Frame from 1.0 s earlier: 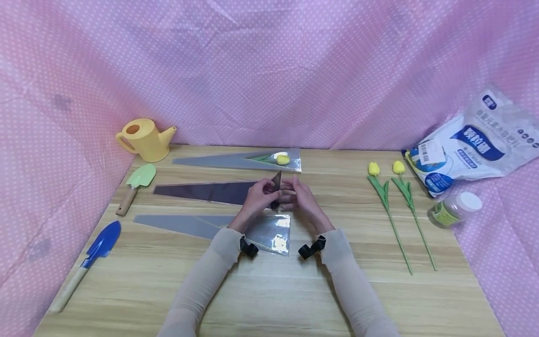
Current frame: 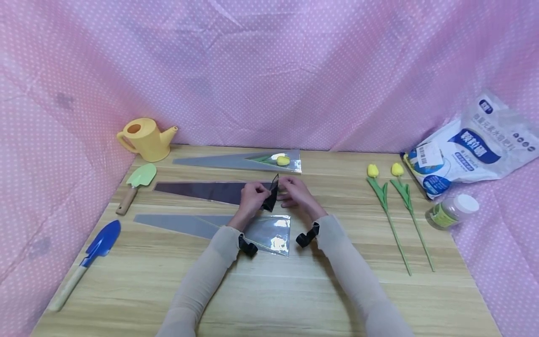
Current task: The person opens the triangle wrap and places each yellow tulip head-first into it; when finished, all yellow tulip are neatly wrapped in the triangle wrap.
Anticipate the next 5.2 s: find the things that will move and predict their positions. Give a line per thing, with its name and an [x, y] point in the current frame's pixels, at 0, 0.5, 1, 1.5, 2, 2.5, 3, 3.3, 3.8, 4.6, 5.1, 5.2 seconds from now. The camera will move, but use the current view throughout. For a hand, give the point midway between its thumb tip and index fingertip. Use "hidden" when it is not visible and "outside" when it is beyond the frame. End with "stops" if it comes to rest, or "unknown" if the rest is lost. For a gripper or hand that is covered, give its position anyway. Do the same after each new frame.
right hand: [277, 180] [276, 185] [282, 189] [286, 194] [287, 194] [303, 189] [333, 191] [349, 193] [381, 202] [391, 217] [391, 222] [391, 223]

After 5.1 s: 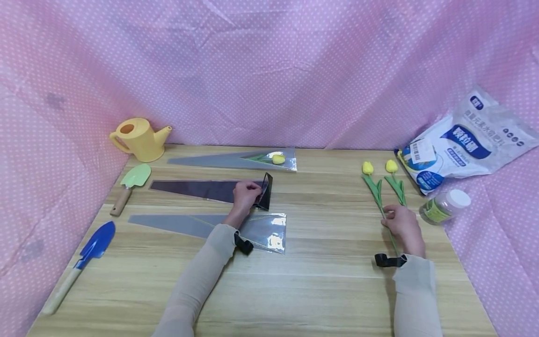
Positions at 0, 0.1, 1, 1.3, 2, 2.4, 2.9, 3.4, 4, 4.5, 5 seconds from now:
yellow tulip with green stem: [382, 210] [382, 210] [372, 203] [368, 201] [347, 197] [338, 190] [330, 183] [322, 179] [319, 178] [322, 179] [317, 180]
right hand: [385, 219] [385, 219] [372, 210] [365, 207] [347, 200] [336, 192] [327, 183] [317, 177] [313, 175] [317, 176] [309, 179]

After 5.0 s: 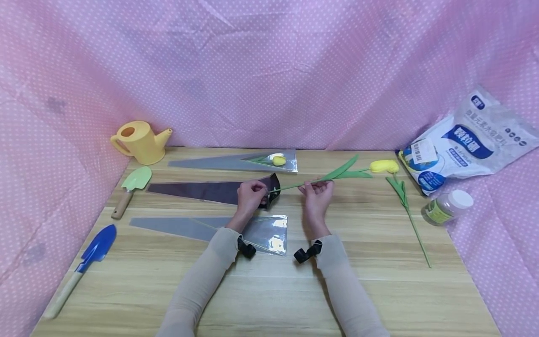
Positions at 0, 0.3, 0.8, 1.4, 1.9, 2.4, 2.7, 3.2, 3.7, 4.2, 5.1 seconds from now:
yellow tulip with green stem: [318, 182] [312, 180] [307, 183] [300, 186] [290, 187] [287, 187] [285, 187] [280, 188] [274, 189] [273, 189] [266, 190]
right hand: [310, 180] [312, 175] [309, 179] [307, 180] [304, 181] [310, 180] [307, 181] [301, 182] [295, 182] [301, 184] [299, 186]

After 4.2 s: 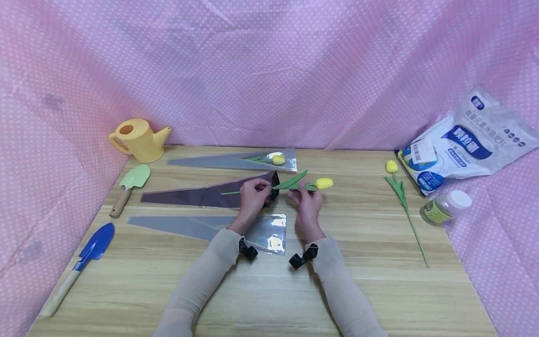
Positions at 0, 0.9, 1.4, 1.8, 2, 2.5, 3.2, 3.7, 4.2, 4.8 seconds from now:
dark triangular flower wrap: [216, 196] [217, 196] [216, 197] [216, 197] [216, 197] [216, 197] [222, 196] [229, 193] [232, 192] [238, 189]
yellow tulip with green stem: [272, 188] [265, 190] [260, 189] [257, 190] [255, 191] [252, 191] [252, 191] [258, 190] [259, 189] [266, 185]
left hand: [269, 187] [269, 187] [269, 187] [270, 187] [270, 187] [271, 187] [274, 183] [256, 175] [240, 186] [232, 189]
right hand: [301, 183] [299, 185] [297, 185] [294, 186] [292, 186] [289, 187] [289, 186] [295, 185] [297, 185] [304, 181]

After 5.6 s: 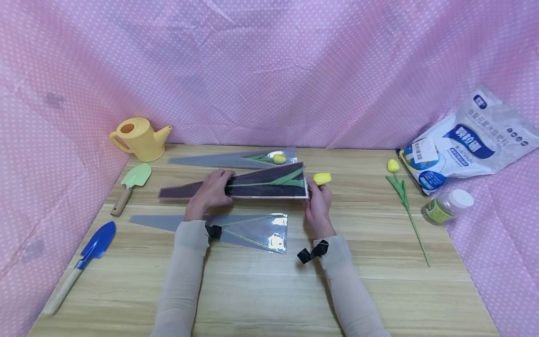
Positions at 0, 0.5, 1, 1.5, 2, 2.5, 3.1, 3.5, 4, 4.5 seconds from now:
yellow tulip with green stem: [269, 183] [268, 187] [267, 183] [258, 185] [244, 186] [243, 186] [232, 188] [227, 187] stops
right hand: [310, 178] [309, 180] [317, 175] [314, 176] [307, 178] [305, 181] [300, 180] [293, 185] [294, 190] [293, 191]

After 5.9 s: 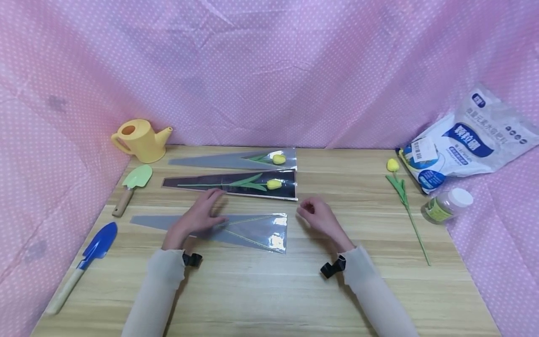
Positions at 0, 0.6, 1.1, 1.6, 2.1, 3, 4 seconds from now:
gray triangular flower wrap: [216, 228] [216, 228] [216, 228] [219, 227] [225, 225] [230, 221] [230, 221]
left hand: [224, 205] [241, 231] [248, 243] [251, 244] [260, 241] [274, 230] [282, 216]
right hand: [298, 210] [285, 236] [284, 237] [282, 231] [282, 219] [290, 207] [289, 205]

